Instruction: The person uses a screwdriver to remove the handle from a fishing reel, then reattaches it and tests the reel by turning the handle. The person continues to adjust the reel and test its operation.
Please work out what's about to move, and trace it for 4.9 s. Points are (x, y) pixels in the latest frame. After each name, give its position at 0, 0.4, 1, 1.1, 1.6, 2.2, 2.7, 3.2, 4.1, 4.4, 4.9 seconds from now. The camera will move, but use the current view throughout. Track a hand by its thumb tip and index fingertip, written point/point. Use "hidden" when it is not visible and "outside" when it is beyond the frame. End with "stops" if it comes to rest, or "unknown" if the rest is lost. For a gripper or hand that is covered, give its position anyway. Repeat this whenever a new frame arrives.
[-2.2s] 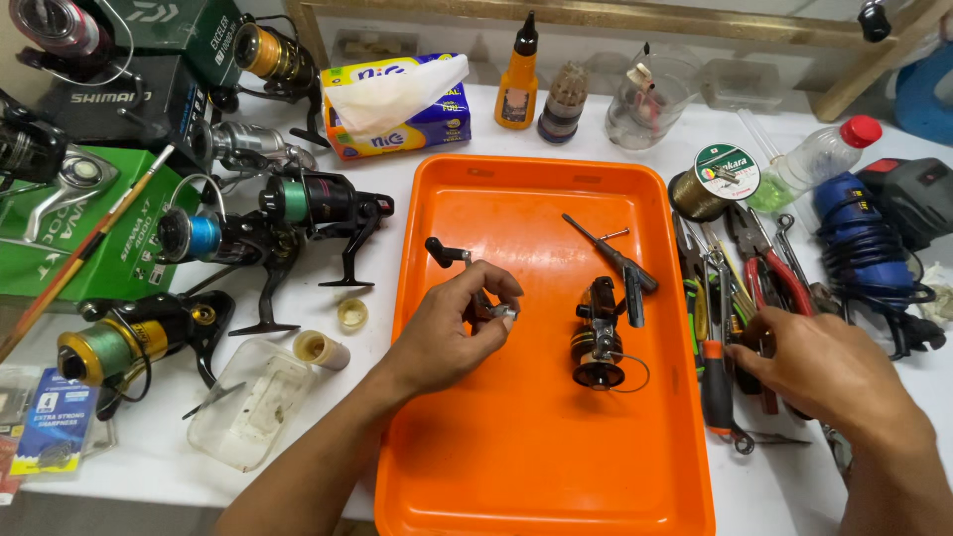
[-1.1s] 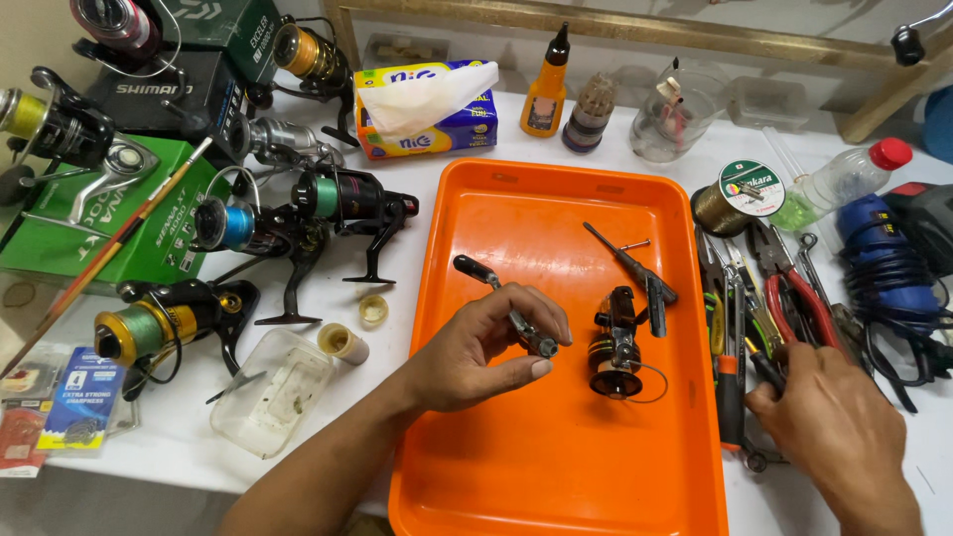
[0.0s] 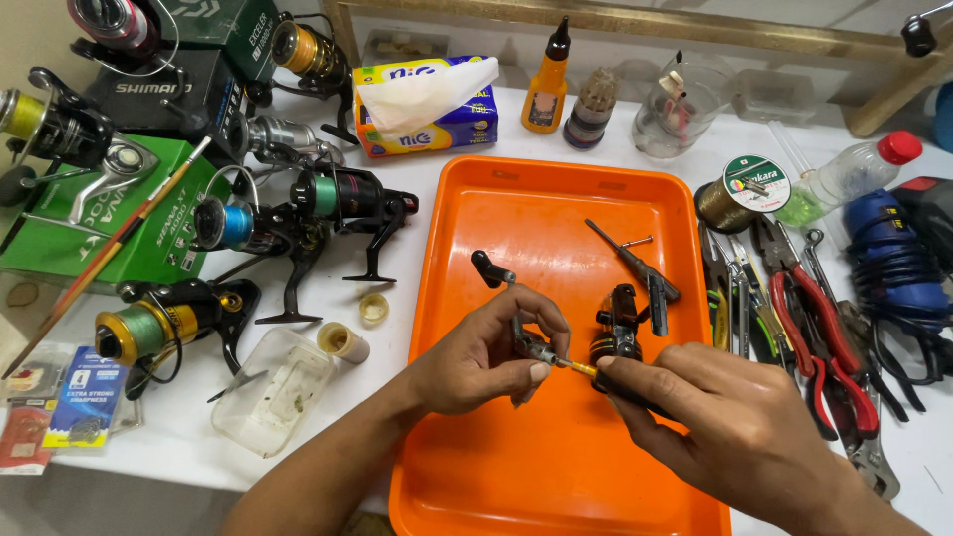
reel crank handle with black knob: (514, 305) (515, 303) (505, 303) (503, 305) (502, 300) (499, 287) (467, 262) (508, 300) (508, 303) (511, 303) (529, 307)
black and orange screwdriver with gold shaft: (614, 383) (609, 381) (630, 382) (629, 377) (635, 369) (635, 355) (647, 339) (621, 375) (630, 396) (626, 396) (690, 319)
left hand: (544, 364)/(555, 334) (549, 364)/(564, 338) (534, 363)/(568, 353) (533, 367)/(570, 357) (529, 358)/(540, 333) (556, 340)/(546, 347) (528, 296)/(526, 274) (539, 351)/(558, 312) (544, 361)/(564, 332) (546, 363)/(563, 327) (559, 357)/(574, 351)
right hand: (614, 395)/(607, 366) (609, 399)/(600, 371) (616, 393)/(604, 365) (613, 388)/(599, 366) (627, 377)/(603, 359) (622, 364)/(606, 344) (632, 353)/(625, 319) (616, 389)/(609, 352) (613, 406)/(614, 369) (610, 405)/(614, 364) (687, 349)/(679, 289)

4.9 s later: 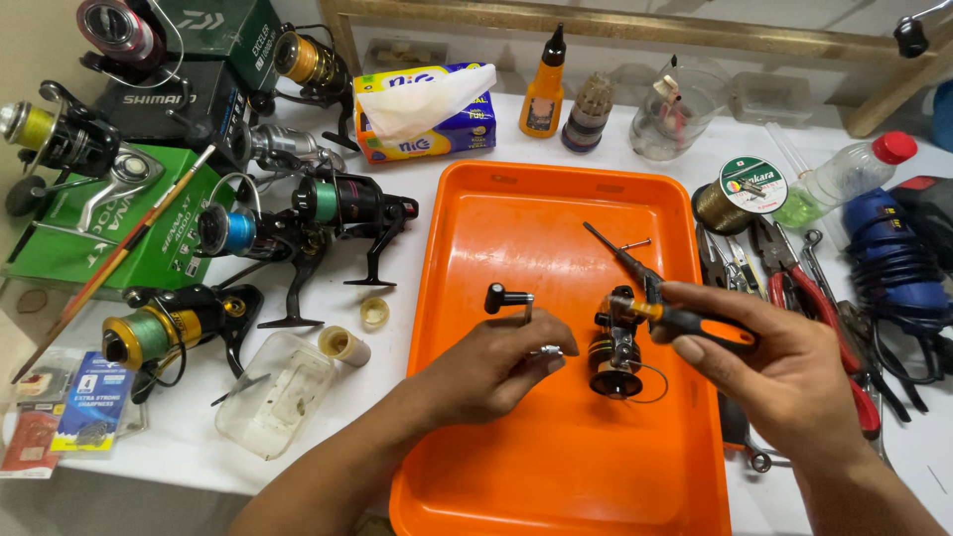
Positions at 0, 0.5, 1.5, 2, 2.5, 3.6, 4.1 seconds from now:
reel crank handle with black knob: (526, 310) (573, 336) (506, 292) (513, 299) stops
black and orange screwdriver with gold shaft: (685, 320) (682, 299) (616, 388) (611, 400) (604, 400) (622, 390) (614, 399)
left hand: (556, 359)/(570, 353) (557, 370)/(549, 340) (519, 308)/(519, 305) (532, 321)/(525, 321) stops
right hand: (682, 350)/(674, 290) (679, 328)/(680, 299) (613, 406)/(609, 363) (599, 417)/(595, 378) (595, 416)/(590, 381) (616, 409)/(600, 370) (604, 419)/(594, 377)

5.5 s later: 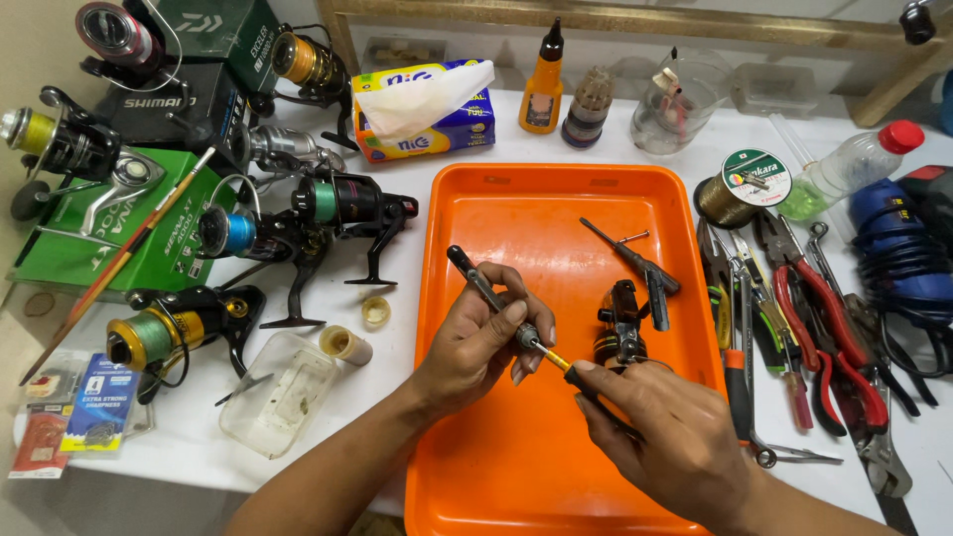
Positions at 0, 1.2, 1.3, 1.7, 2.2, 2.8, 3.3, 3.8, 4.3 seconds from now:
black and orange screwdriver with gold shaft: (593, 390) (628, 365) (640, 363) (631, 380) (616, 384) (622, 377) (615, 384) (612, 356) (609, 362)
left hand: (520, 306)/(516, 300) (541, 322)/(537, 342) (531, 309)/(527, 323) (542, 324)/(536, 315) (544, 326)/(535, 318) (539, 331)/(536, 319) (530, 325)/(528, 311) (522, 317)/(517, 308) (516, 317)/(509, 310)
right hand: (582, 401)/(585, 367) (610, 382)/(605, 345) (625, 387)/(632, 337) (616, 396)/(611, 362) (605, 398)/(598, 365) (615, 392)/(607, 360) (600, 398)/(601, 365) (608, 370)/(597, 343) (604, 379)/(597, 344)

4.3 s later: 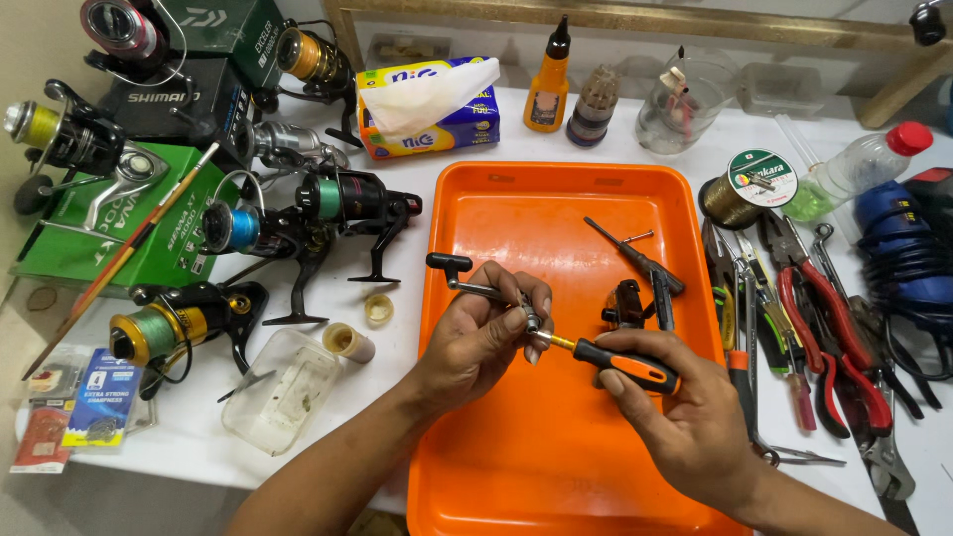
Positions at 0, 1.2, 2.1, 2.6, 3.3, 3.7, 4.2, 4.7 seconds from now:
reel crank handle with black knob: (479, 290) (477, 307) (492, 297) (495, 300) (497, 301) (495, 293) stops
black and orange screwdriver with gold shaft: (614, 362) (629, 341) (624, 377) (619, 383) (614, 378) (597, 383) (590, 381) (593, 360)
left hand: (521, 316)/(514, 309) (543, 320)/(546, 323) (526, 294)/(533, 302) (532, 301)/(539, 306) (531, 303)/(542, 309) (524, 291)/(534, 298) (520, 287)/(529, 293) (517, 285)/(528, 294)
right hand: (609, 379)/(602, 344) (626, 357)/(620, 323) (616, 395)/(617, 361) (607, 398)/(608, 365) (611, 388)/(605, 359) (585, 404)/(583, 360) (576, 392)/(575, 353) (585, 378)/(567, 341)

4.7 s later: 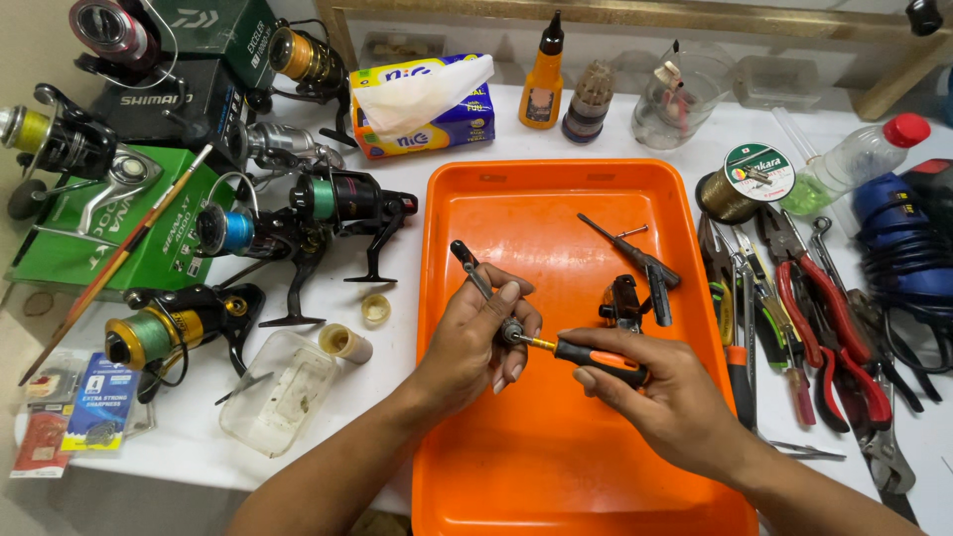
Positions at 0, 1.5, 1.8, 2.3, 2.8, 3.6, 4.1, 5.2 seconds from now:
reel crank handle with black knob: (485, 290) (480, 283) (481, 253) (516, 212) stops
black and orange screwdriver with gold shaft: (588, 359) (677, 306) (698, 274) (695, 236) (591, 406) (535, 383) stops
small black spinning reel with gold trim: (624, 310) (624, 310) (624, 310) (624, 310) (624, 310) (624, 310) (624, 310) (567, 314)
left hand: (512, 284)/(523, 293) (529, 301)/(521, 316) (499, 287)/(485, 262) (502, 250)/(479, 221) (514, 295)/(511, 275) (557, 348)/(549, 317) (538, 320)/(551, 296) (565, 345)/(570, 285)
right hand: (581, 376)/(562, 340) (676, 318)/(665, 286) (699, 284)/(686, 256) (698, 237)/(687, 222) (585, 425)/(566, 390) (699, 307)/(635, 278) (643, 313)/(651, 291) (636, 293)/(609, 302)

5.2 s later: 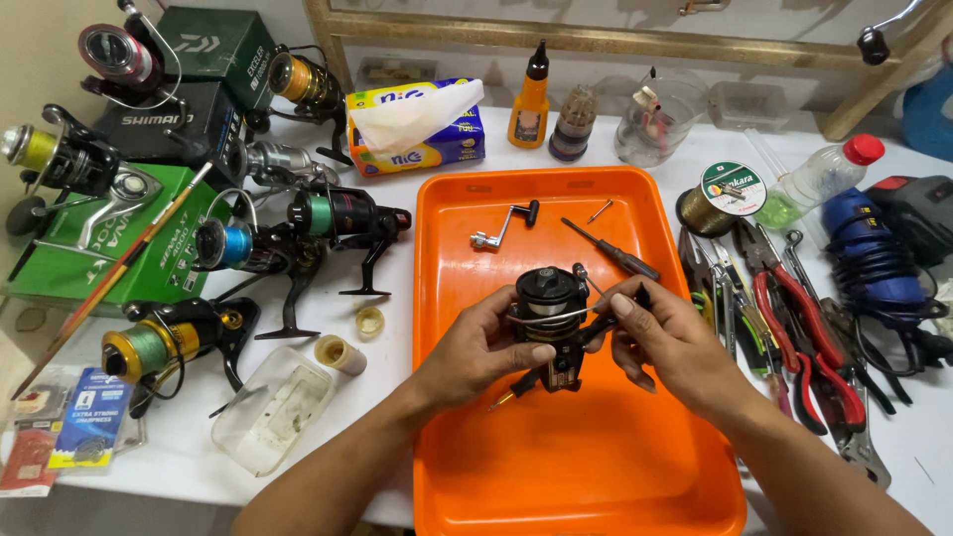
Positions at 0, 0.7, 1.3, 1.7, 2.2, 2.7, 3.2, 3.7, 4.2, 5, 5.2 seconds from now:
small black spinning reel with gold trim: (554, 322) (519, 305) (526, 323) (541, 318) (562, 319) (574, 324) (559, 331) (571, 291) (538, 307) (557, 365) (558, 372)
left hand: (553, 352)/(556, 295) (524, 323)/(518, 271) (534, 368)/(542, 303) (560, 356)/(544, 279) (522, 329)/(515, 246) (502, 304)/(527, 290) (508, 299)/(528, 286) (552, 352)/(566, 300) (557, 373)/(548, 293) (578, 402)/(567, 320) (569, 393)/(562, 331)
right hand: (619, 302)/(594, 311) (588, 349)/(583, 308) (582, 360)/(571, 366) (627, 323)/(628, 329) (651, 300)/(643, 311) (662, 292)/(644, 302) (641, 298)/(620, 310) (656, 276)/(641, 284) (615, 316)/(605, 314) (603, 363)/(615, 373) (599, 377)/(613, 379)

